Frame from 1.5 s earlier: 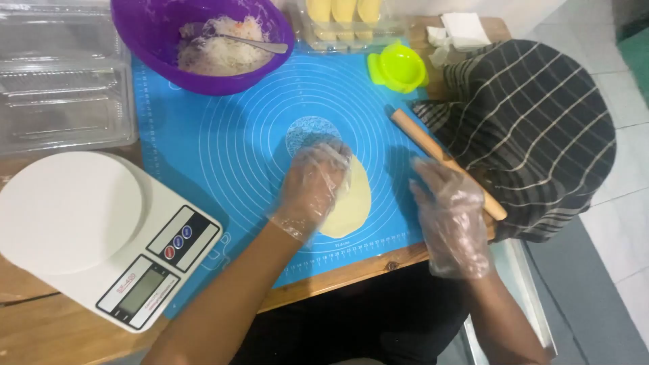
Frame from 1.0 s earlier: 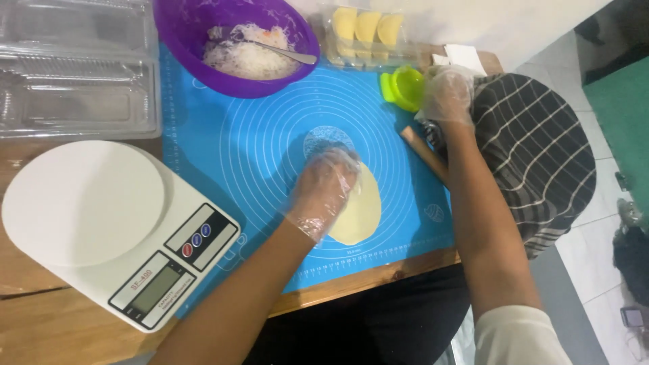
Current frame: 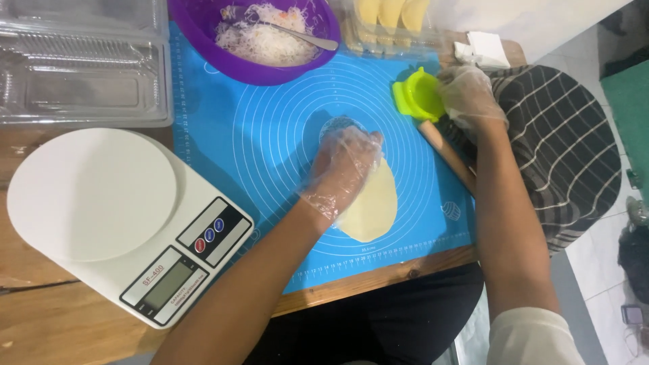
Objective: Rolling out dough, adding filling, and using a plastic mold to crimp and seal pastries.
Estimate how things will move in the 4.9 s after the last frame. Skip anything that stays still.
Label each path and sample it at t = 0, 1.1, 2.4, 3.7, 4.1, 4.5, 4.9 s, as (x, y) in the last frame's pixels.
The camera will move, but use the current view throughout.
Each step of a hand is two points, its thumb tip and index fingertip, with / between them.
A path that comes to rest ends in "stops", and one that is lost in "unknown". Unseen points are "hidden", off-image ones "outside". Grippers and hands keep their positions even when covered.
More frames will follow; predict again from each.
flat round dough wrapper: (369, 203) (388, 221) (381, 199) (353, 196) stops
green plastic pastry mold: (419, 96) (343, 143) (350, 205) stops
left hand: (344, 150)/(358, 149) (405, 190)/(408, 200) (394, 163)/(401, 160) (348, 163)/(345, 162) (342, 155)/(344, 153) (344, 165)/(352, 159) (337, 172)/(343, 165)
right hand: (439, 85)/(433, 81) (358, 133)/(347, 117) (395, 193)/(402, 179) (374, 188)/(370, 172) (377, 193)/(371, 169) (379, 192)/(374, 170) (380, 183)/(374, 175)

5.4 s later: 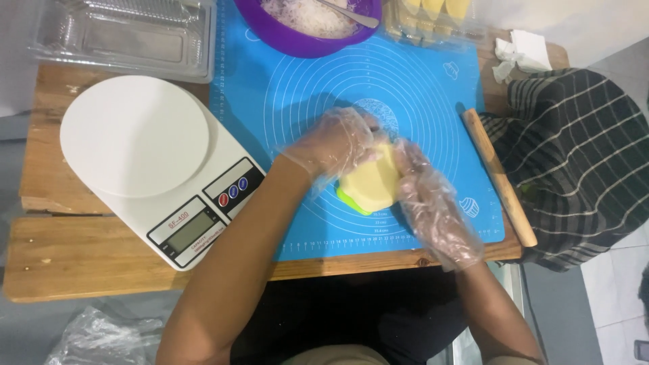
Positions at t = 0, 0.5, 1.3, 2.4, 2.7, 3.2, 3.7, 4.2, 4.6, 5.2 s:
purple bowl of filling: (308, 17) (308, 17) (308, 17) outside (323, 1) (322, 12) (347, 45) (359, 53) stops
metal spoon: (341, 11) (341, 11) (341, 11) (341, 11) (341, 11) (341, 11) (337, 62) (339, 80) (338, 86) (349, 103)
left hand: (374, 154)/(381, 139) (377, 143)/(381, 137) (367, 137)/(371, 134) (281, 3)/outside (276, 25)/(238, 15) (287, 31)/(241, 24) (338, 112)/(295, 81) (347, 108)/(281, 71) (345, 115)/(286, 66) (340, 114)/(284, 75)
right hand: (404, 173)/(403, 147) (385, 192)/(394, 134) (366, 199)/(376, 133) (486, 199)/(517, 154) (491, 201)/(512, 169) (467, 214)/(469, 156) (365, 101)/(393, 69) (370, 128)/(383, 99) (364, 142)/(367, 116) (379, 161)/(369, 140)

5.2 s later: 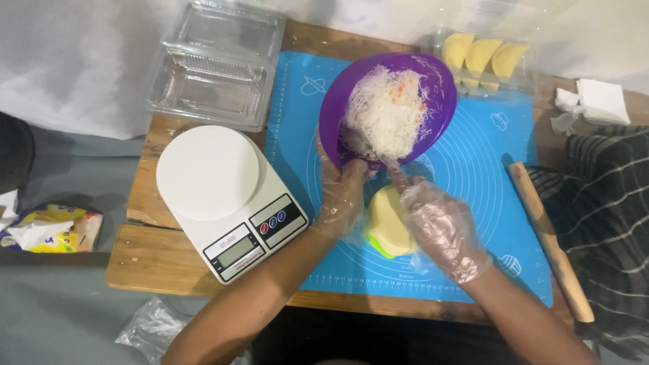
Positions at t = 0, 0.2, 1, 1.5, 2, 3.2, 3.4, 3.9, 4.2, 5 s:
purple bowl of filling: (387, 109) (386, 109) (376, 107) (375, 105) (370, 102) (368, 106) (366, 106) (364, 108) (366, 106) (371, 99)
metal spoon: (377, 154) (374, 147) (369, 158) (384, 133) (432, 132) (440, 235) (439, 233) (441, 236) (446, 217) (358, 138)
left hand: (367, 164)/(324, 126) (366, 166)/(325, 124) (368, 160)/(307, 117) (369, 153)/(307, 118) (358, 149)/(298, 108) (357, 132)/(294, 101) (355, 134)/(294, 102) (353, 135)/(294, 103) (356, 138)/(297, 100) (369, 151)/(300, 109)
right hand: (403, 208)/(397, 187) (402, 209)/(391, 190) (414, 198)/(378, 160) (422, 166)/(394, 139) (477, 186)/(455, 152) (487, 298)/(474, 274) (503, 285)/(468, 256) (511, 296)/(478, 259) (511, 273)/(488, 262) (390, 179)/(373, 151)

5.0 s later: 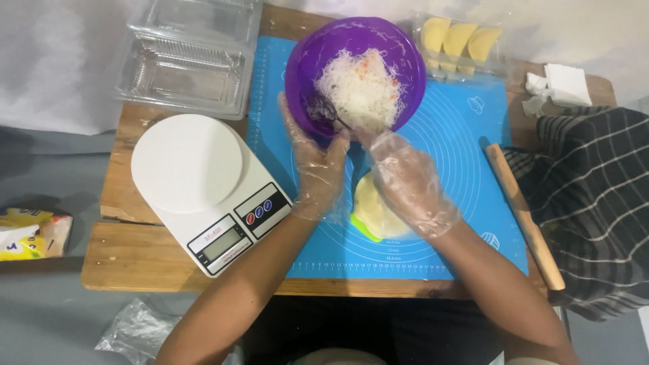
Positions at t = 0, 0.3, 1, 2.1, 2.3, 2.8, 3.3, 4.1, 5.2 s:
purple bowl of filling: (355, 78) (360, 80) (359, 77) (351, 77) (350, 77) (352, 76) (352, 75) (339, 81) (339, 81)
metal spoon: (342, 122) (344, 123) (348, 119) (420, 211) (430, 204) (368, 107) (356, 85) stops
left hand: (354, 133)/(283, 92) (358, 135)/(288, 89) (362, 131)/(287, 90) (344, 116)/(275, 88) (342, 116)/(274, 89) (345, 113)/(277, 87) (345, 105)/(275, 86) (358, 137)/(362, 113) (393, 171)/(394, 158)
right hand: (376, 160)/(357, 133) (371, 167)/(352, 146) (385, 146)/(358, 122) (489, 261)/(453, 227) (488, 258)/(465, 231) (399, 124)/(385, 114) (448, 166)/(422, 165) (412, 233)/(416, 207) (408, 225)/(420, 182)

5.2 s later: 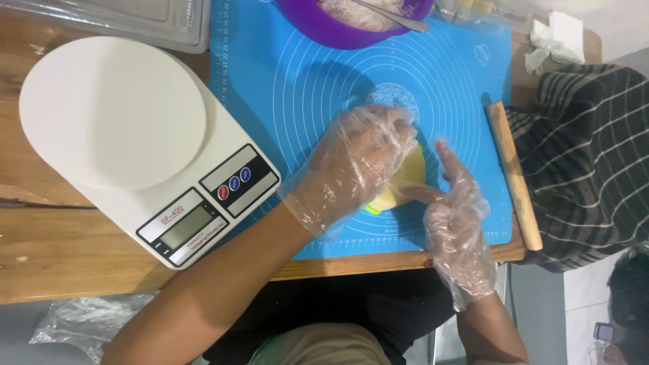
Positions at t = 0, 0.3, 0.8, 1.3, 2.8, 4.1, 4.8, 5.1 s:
flat round dough wrapper: (403, 180) (403, 180) (403, 172) (403, 169) (393, 171) (399, 160) (419, 163) (416, 165)
green plastic pastry mold: (390, 188) (390, 188) (390, 188) (390, 188) (390, 172) (399, 161) (415, 161) (415, 163)
left hand: (415, 140)/(416, 123) (414, 146)/(416, 128) (430, 165)/(408, 117) (435, 177)/(414, 114) (365, 196)/(368, 131) (349, 171)/(380, 112) (387, 157)/(386, 129) (390, 149)/(390, 130)
right hand: (434, 208)/(444, 154) (433, 207)/(446, 153) (445, 202)/(460, 145) (431, 185)/(449, 144) (510, 184)/(448, 145) (437, 168)/(429, 145) (453, 168)/(442, 154) (452, 170)/(445, 156)

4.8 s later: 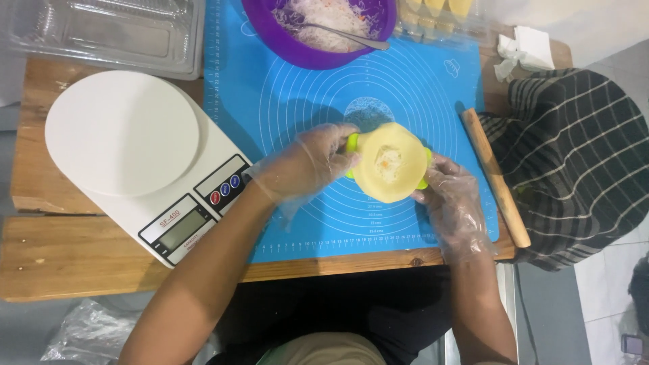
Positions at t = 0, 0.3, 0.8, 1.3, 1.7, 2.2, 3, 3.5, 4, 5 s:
flat round dough wrapper: (389, 162) (388, 164) (401, 168) (390, 172) (391, 172) (395, 174) (394, 178) (395, 180) (391, 178) (391, 172)
green plastic pastry mold: (388, 162) (389, 164) (401, 170) (396, 173) (397, 174) (399, 176) (390, 178) (392, 180) (387, 179) (390, 174)
left hand: (356, 156)/(358, 134) (359, 149)/(363, 135) (370, 113)/(377, 145) (387, 118)/(411, 156) (382, 125)/(410, 154) (399, 150)/(407, 154) (392, 153)/(400, 153) (393, 153)/(397, 156) (383, 148)/(392, 151) (390, 136)/(393, 140)
right hand: (423, 165)/(414, 154) (422, 167)/(416, 156) (432, 175)/(433, 160) (419, 182)/(424, 167) (413, 184)/(422, 166) (427, 183)/(433, 169) (438, 192)/(460, 113) (470, 178)/(465, 111) (464, 208)/(459, 138) (438, 181)/(420, 163)

